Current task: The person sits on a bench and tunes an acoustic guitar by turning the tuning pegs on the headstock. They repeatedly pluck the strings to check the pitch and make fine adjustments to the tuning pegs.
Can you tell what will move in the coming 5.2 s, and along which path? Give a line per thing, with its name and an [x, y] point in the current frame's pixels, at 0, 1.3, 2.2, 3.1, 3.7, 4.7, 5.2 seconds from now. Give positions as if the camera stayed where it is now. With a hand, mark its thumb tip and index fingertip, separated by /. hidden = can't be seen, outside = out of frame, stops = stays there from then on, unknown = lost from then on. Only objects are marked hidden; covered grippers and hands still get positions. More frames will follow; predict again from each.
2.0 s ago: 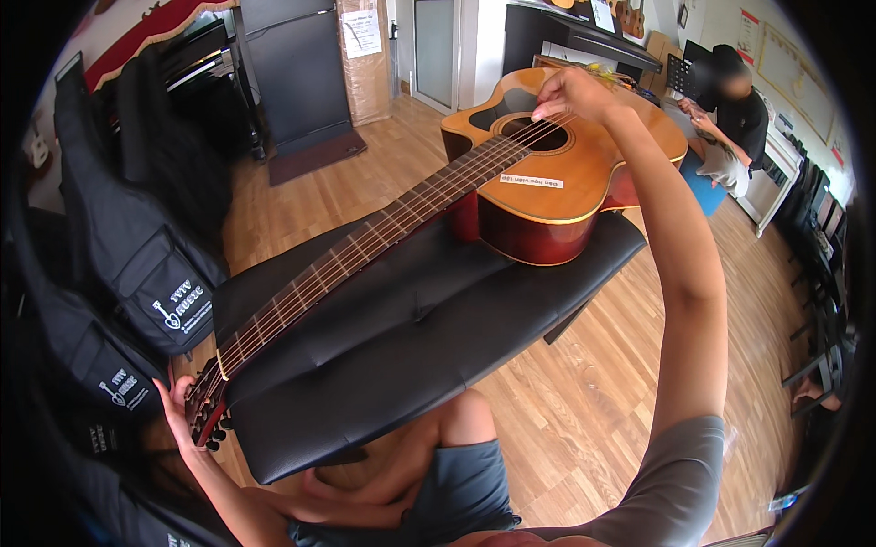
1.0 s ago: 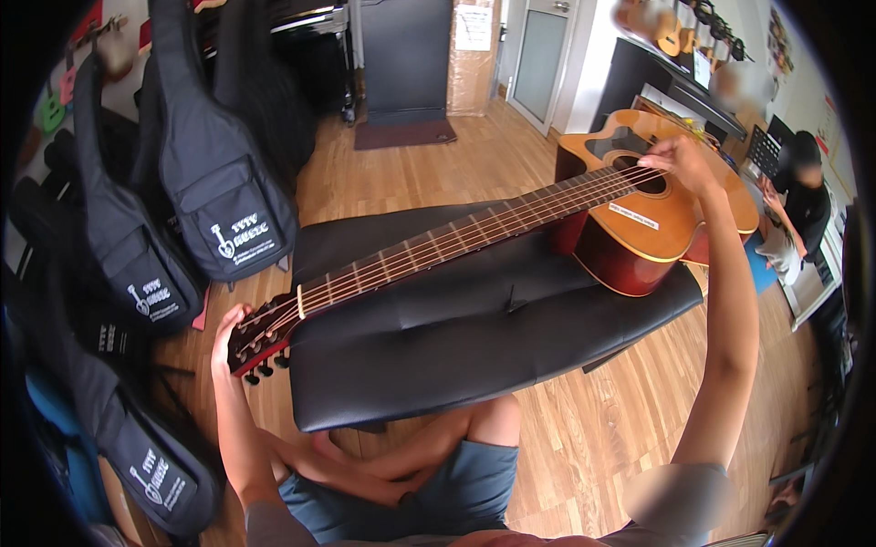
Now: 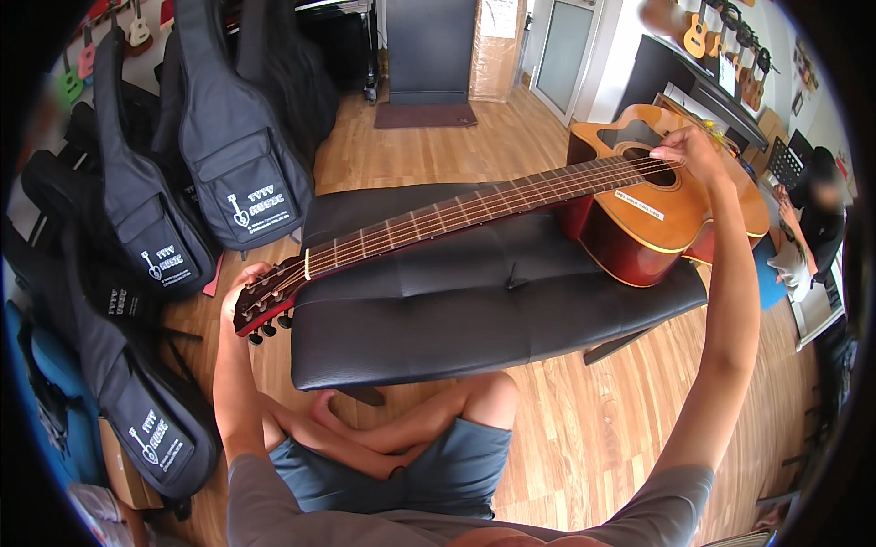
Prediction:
acoustic guitar: [616, 179] [616, 177] [581, 189] [560, 188] [556, 192] [579, 183] [610, 181]
black tuning peg: hidden hidden [267, 281] [287, 277] [287, 277] hidden hidden
left hand: [246, 275]/[272, 273] [251, 269]/[263, 269] [244, 277]/[268, 275] [247, 292]/[267, 287] [246, 291]/[267, 287] [246, 299]/[267, 293] [238, 301]/[261, 295]

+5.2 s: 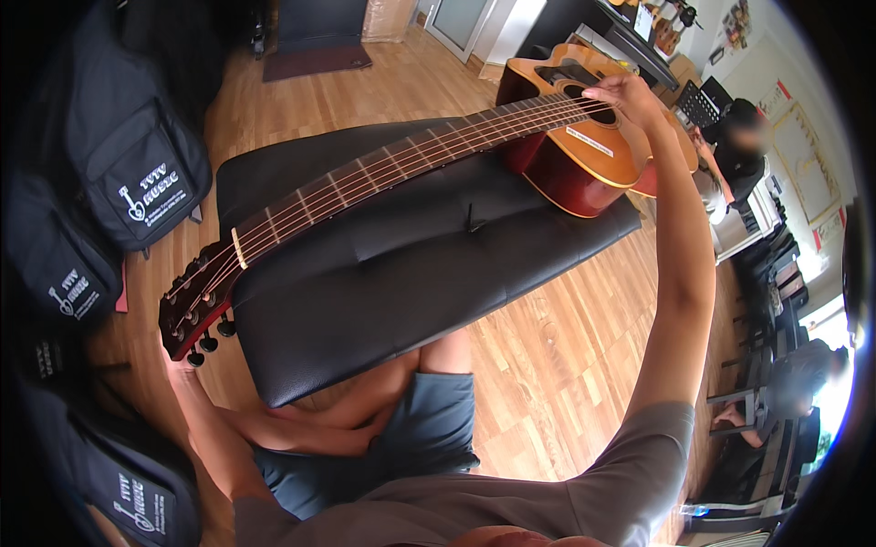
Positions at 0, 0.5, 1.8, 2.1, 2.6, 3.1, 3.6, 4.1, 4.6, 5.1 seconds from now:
acoustic guitar: [558, 118] [561, 115] [552, 120] [545, 127] [536, 122] [516, 127] [500, 131] [500, 140] [493, 137] [517, 132]
black tuning peg: hidden hidden hidden hidden hidden [195, 270] [206, 269] [207, 256] [197, 265] hidden
left hand: [155, 312]/[177, 295] [140, 300]/[167, 284] [146, 291]/[160, 277] [154, 289]/[169, 274] [167, 268]/[191, 268] [183, 255]/[201, 262] [193, 259]/[204, 274] [194, 258]/[208, 257] [185, 261]/[203, 261] [159, 264]/[184, 262]
right hand: [585, 94]/[598, 94] [600, 81]/[610, 87] [552, 122]/[542, 105] [537, 120]/[531, 103] [538, 104]/[537, 96] [551, 100]/[548, 95] [559, 99]/[557, 95] [561, 93]/[556, 89] [559, 90]/[557, 89] [554, 95]/[552, 93]

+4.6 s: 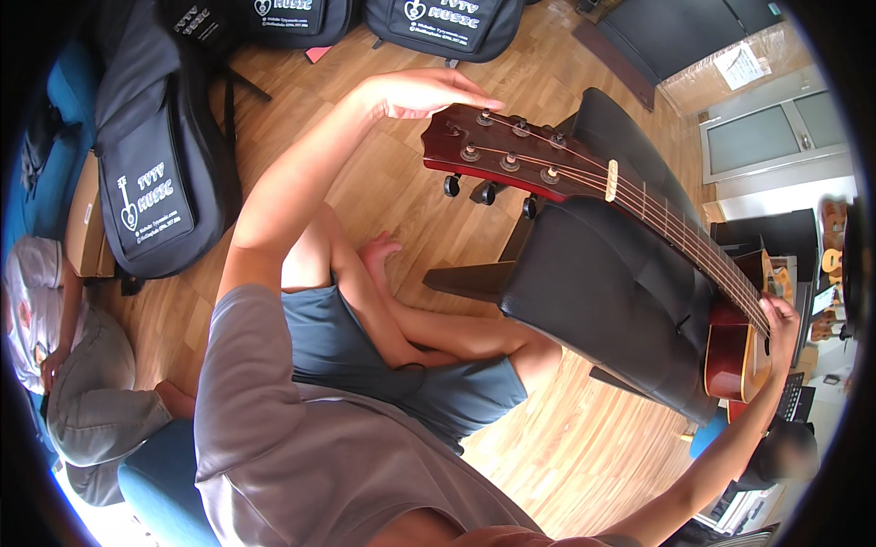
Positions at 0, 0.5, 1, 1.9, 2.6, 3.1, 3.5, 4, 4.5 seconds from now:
acoustic guitar: [739, 301] [751, 314] [756, 322] [753, 317] [753, 315] [752, 316] [752, 314] [748, 305] [747, 305]
black tuning peg: [487, 114] hidden hidden hidden [461, 104] [456, 104] [463, 108] [477, 114] [466, 110]
left hand: [504, 105]/[496, 119] [469, 75]/[474, 97] [452, 78]/[444, 95] [463, 97]/[460, 110] [474, 102]/[455, 117] [462, 101]/[454, 114] [471, 98]/[477, 108] [443, 127]/[481, 117] [453, 103]/[483, 111]

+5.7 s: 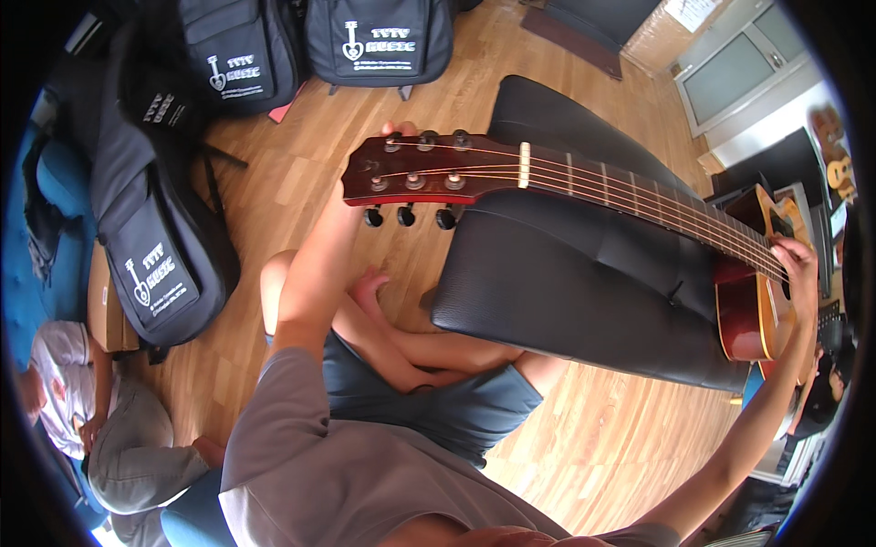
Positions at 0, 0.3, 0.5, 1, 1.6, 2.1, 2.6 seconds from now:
acoustic guitar: [750, 253] [762, 256] [762, 257] [763, 255] [763, 257] [770, 267] [758, 257]
left hand: [381, 124]/[404, 139] [359, 118]/[381, 119] [362, 109]/[388, 109] [353, 95]/[387, 92] [321, 122]/[354, 126] [327, 141]/[353, 135] [320, 163]/[336, 164]
right hand: [778, 247]/[776, 242] [773, 239]/[773, 234] [773, 239]/[772, 236] [775, 233]/[772, 235] [774, 253]/[775, 247] [775, 250]/[776, 243] [775, 265]/[779, 254]

